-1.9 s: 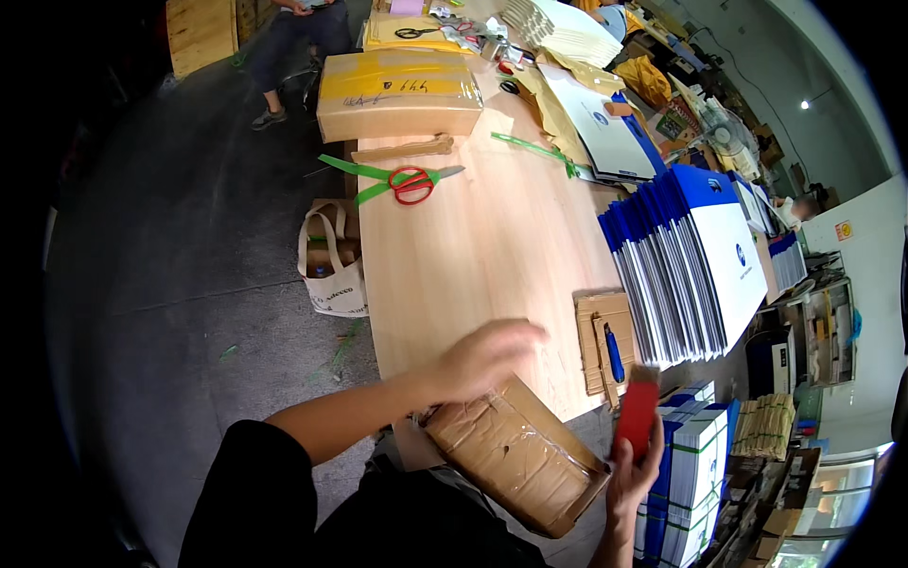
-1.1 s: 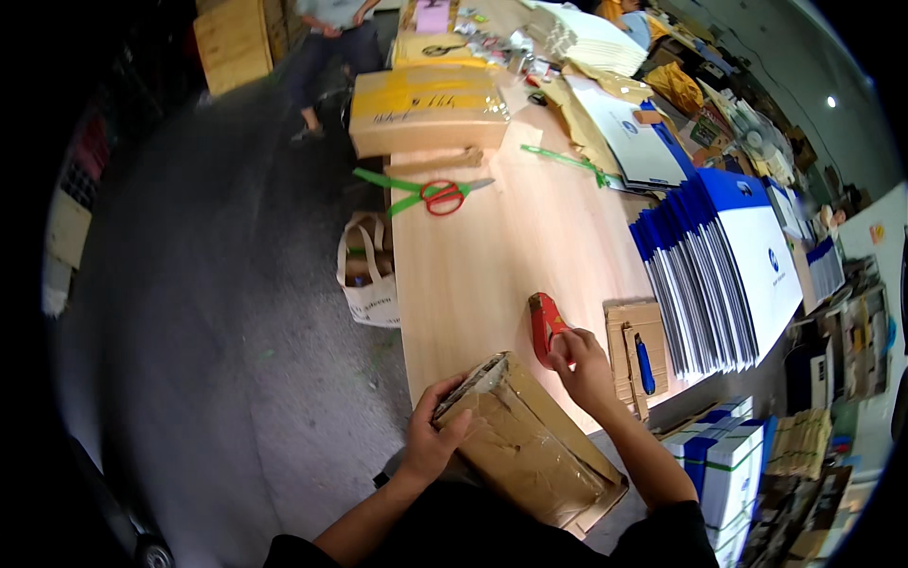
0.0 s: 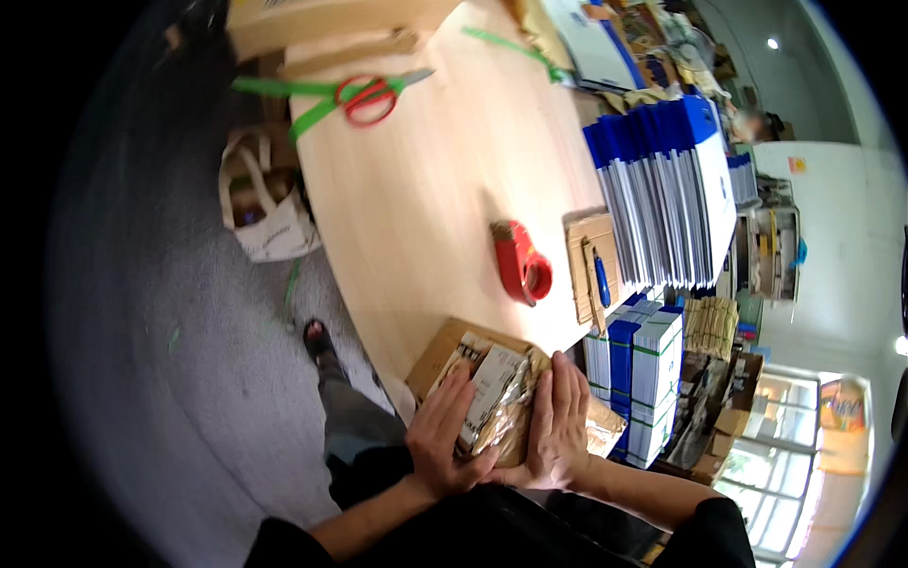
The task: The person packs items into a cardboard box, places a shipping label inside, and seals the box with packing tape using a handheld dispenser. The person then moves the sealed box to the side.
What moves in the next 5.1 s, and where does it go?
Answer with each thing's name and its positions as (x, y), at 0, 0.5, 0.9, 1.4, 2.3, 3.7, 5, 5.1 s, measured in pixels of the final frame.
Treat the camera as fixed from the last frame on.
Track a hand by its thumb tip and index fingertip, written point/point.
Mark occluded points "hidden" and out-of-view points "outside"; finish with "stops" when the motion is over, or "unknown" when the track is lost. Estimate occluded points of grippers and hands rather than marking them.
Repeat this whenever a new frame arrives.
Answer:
worn brown taped cardboard box: (511, 400) (537, 412) (512, 416) (516, 409) (527, 411) stops
blue utility knife: (602, 278) (602, 278) (602, 278) (568, 259) (530, 264) hidden (574, 209) (618, 232)
narrow cardboard strip: (593, 287) (593, 287) (593, 287) (593, 287) (547, 293) (563, 310) stops
cardboard sheet with white pouch: (596, 266) (596, 266) (596, 266) (596, 266) (596, 266) (669, 249) (380, 323) (408, 362)
left hand: (499, 445)/(471, 381) (478, 330)/(487, 306) (444, 337)/(458, 320) (428, 362)/(434, 338) (440, 396)/(437, 354) (525, 326)/(508, 254) (305, 347)/(295, 313) (330, 378)/(319, 348)
right hand: (483, 474)/(551, 368) (529, 471)/(588, 364) (581, 363)/(559, 311) (558, 274)/(573, 265) (532, 282)/(537, 271) (681, 270)/(666, 264) (598, 233)/(581, 231) (634, 271)/(619, 257)

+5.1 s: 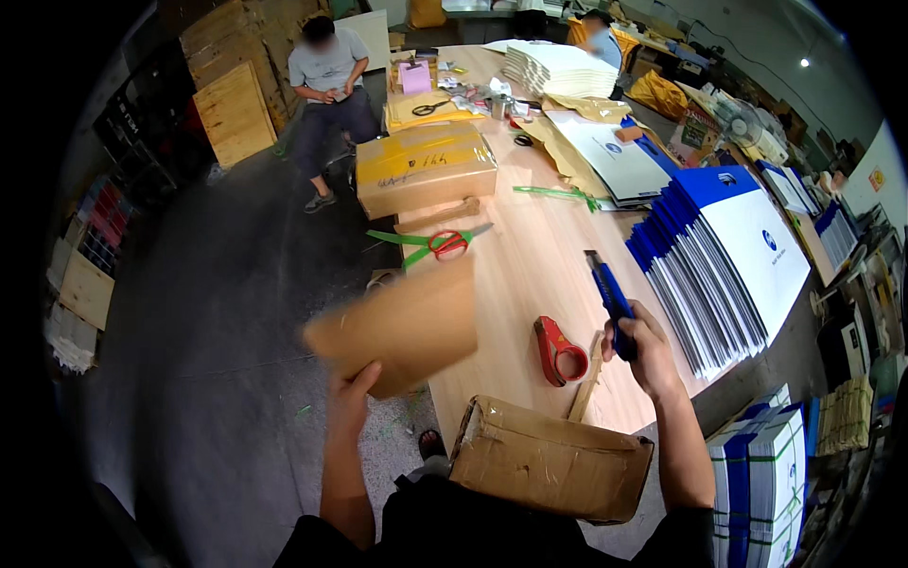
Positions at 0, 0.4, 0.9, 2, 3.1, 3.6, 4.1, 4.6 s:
blue utility knife: (613, 302) (620, 415) (554, 466) (605, 529) (539, 438) (623, 333) (522, 362) (465, 337)
cardboard sheet with white pouch: (400, 329) (418, 410) (386, 386) (506, 500) (451, 418) (485, 384) (503, 322) (505, 303)
left hand: (382, 369)/(381, 352) (375, 429)/(378, 408) (334, 425)/(342, 412) (485, 452)/(479, 466) (412, 349)/(408, 360) (432, 318)/(450, 309) (416, 293)/(434, 280) (407, 285)/(420, 261)
right hand: (623, 328)/(610, 319) (610, 446)/(612, 419) (529, 466)/(532, 458) (559, 547)/(589, 513) (491, 457)/(513, 435) (598, 365)/(620, 350) (498, 399)/(531, 399) (441, 386)/(474, 385)

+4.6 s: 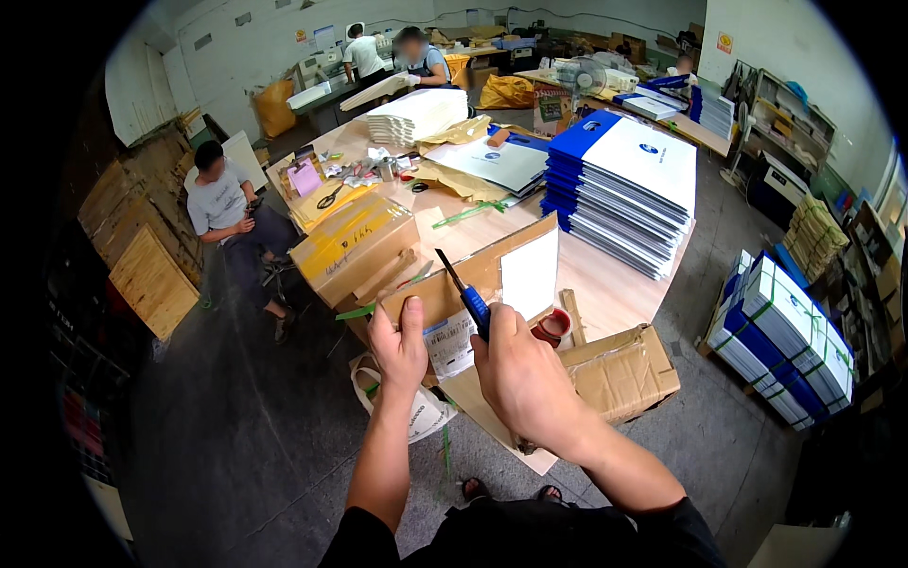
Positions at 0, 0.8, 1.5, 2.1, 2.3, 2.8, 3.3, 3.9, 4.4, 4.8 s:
worn brown taped cardboard box: (610, 381) (610, 381) (610, 381) (610, 381) (610, 381) (610, 381) (610, 381) (574, 376) stops
blue utility knife: (472, 302) (440, 334) (444, 333) (470, 233) (455, 260) (578, 229) (571, 301) (601, 319) (610, 318) (609, 323)
cardboard sheet with white pouch: (480, 294) (443, 296) (450, 277) (432, 314) (438, 331) (524, 280) (448, 335) stops
cardboard piece with barcode label: hidden hidden hidden hidden hidden (335, 294) (499, 401) (516, 409) (480, 439) (504, 432)
left hand: (411, 300)/(409, 284) (386, 288)/(384, 280) (413, 243)/(407, 240) (373, 258)/(374, 256) (358, 260)/(362, 270) (286, 274)/(298, 266) (474, 361)/(466, 349) (535, 395)/(504, 353) (500, 425)/(468, 382) (508, 400)/(488, 371)
right hand: (476, 346)/(497, 333) (443, 365)/(459, 365) (443, 353)/(456, 356) (462, 269)/(489, 251) (447, 288)/(475, 279) (553, 244)/(569, 246) (558, 306)/(571, 315) (591, 329)/(598, 339) (598, 329)/(602, 338) (597, 334)/(602, 344)

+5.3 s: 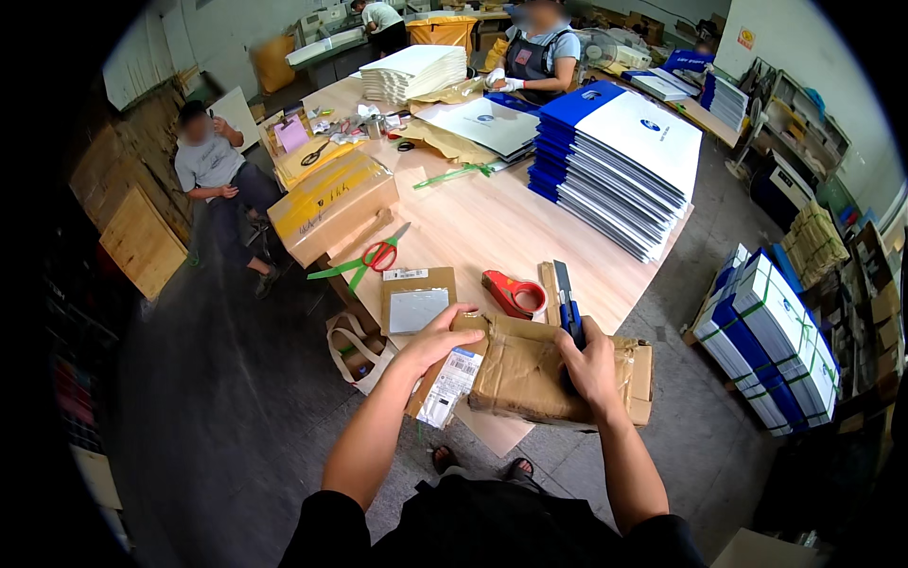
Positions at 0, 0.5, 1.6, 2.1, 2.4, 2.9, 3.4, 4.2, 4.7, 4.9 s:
blue utility knife: (569, 312) (569, 321) (559, 331) (563, 331) (567, 331) (559, 341) (544, 335) (534, 296) (528, 397) (477, 380)
cardboard piece with barcode label: (448, 375) (416, 388) (462, 362) (471, 352) (469, 337) (463, 360) (480, 372) (484, 367) (438, 365) (394, 366)
left hand: (481, 334)/(478, 310) (403, 338)/(407, 331) (456, 309)/(451, 299) (481, 312)/(485, 299) (478, 329)/(472, 307) (479, 348)/(466, 319) (494, 348)/(481, 321) (496, 331)/(483, 303) (422, 315)/(390, 293) (367, 348)/(329, 327)
right hand: (561, 332)/(573, 342) (568, 338)/(573, 340) (562, 348)/(568, 355) (542, 351)/(559, 361) (538, 352)/(554, 363) (534, 363)/(545, 367) (541, 347)/(547, 353) (528, 302)/(536, 308) (503, 409)/(510, 394) (454, 399)/(459, 381)

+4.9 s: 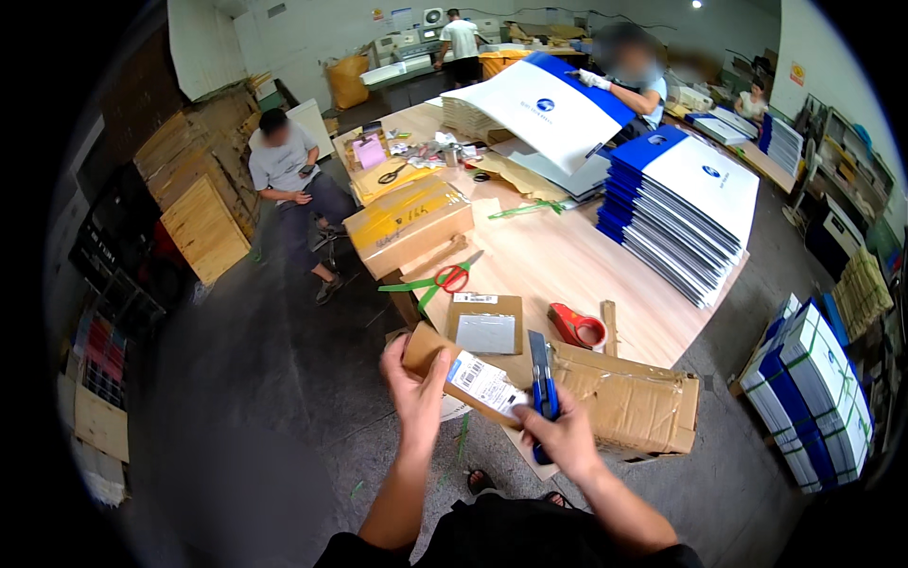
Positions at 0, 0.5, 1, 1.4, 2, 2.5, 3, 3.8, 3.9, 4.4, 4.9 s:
worn brown taped cardboard box: (619, 403) (619, 403) (619, 403) (619, 403) (619, 403) (619, 403) (619, 403) (619, 403) (619, 403) (601, 412) (599, 409)
blue utility knife: (543, 392) (477, 361) (459, 354) (473, 345) (505, 360) (515, 355) (491, 386) (494, 338) stops
cardboard piece with barcode label: (465, 375) (457, 417) (450, 346) (456, 336) (456, 279) (458, 338) (397, 446) (517, 385) (530, 380) (504, 377) (508, 380)
left hand: (442, 356)/(408, 332) (466, 418)/(475, 417) (451, 351)/(446, 348) (459, 333)/(447, 332) (456, 256)/(459, 269) (460, 308)/(468, 300) (395, 418)/(405, 422) (526, 363)/(518, 340) (542, 358)/(531, 333) (528, 362)/(528, 339) (532, 355)/(523, 342)
right hand: (516, 412)/(522, 397) (485, 386)/(485, 372) (462, 373)/(481, 370) (469, 356)/(482, 360) (496, 365)/(509, 369) (501, 372)/(519, 363) (494, 382)/(490, 389) (502, 475)/(498, 468) (611, 433)/(602, 429) (667, 399)/(676, 376) (667, 397)/(678, 375)

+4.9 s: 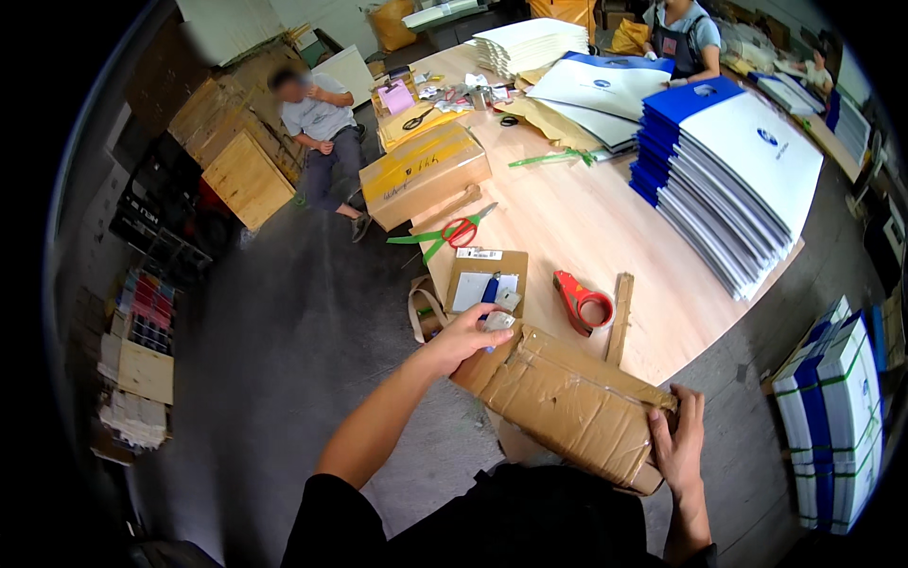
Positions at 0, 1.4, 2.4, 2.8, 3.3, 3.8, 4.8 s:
worn brown taped cardboard box: (575, 406) (579, 424) (579, 424) (581, 426) (548, 429) (558, 436) (592, 425)
cardboard piece with barcode label: (482, 355) (487, 434) (491, 426) (494, 423) (503, 423) (518, 431) (490, 425)
left hand: (510, 332)/(508, 314) (507, 398)/(509, 380) (502, 386)/(521, 351) (500, 399)/(529, 365) (504, 396)/(526, 356) (522, 404)/(541, 357) (503, 393)/(526, 373)
right hand: (654, 412)/(676, 388) (648, 385)/(662, 364) (641, 388)/(656, 369) (657, 388)/(665, 361) (528, 405)/(509, 398) (538, 381)/(521, 384) (694, 332)/(689, 329)

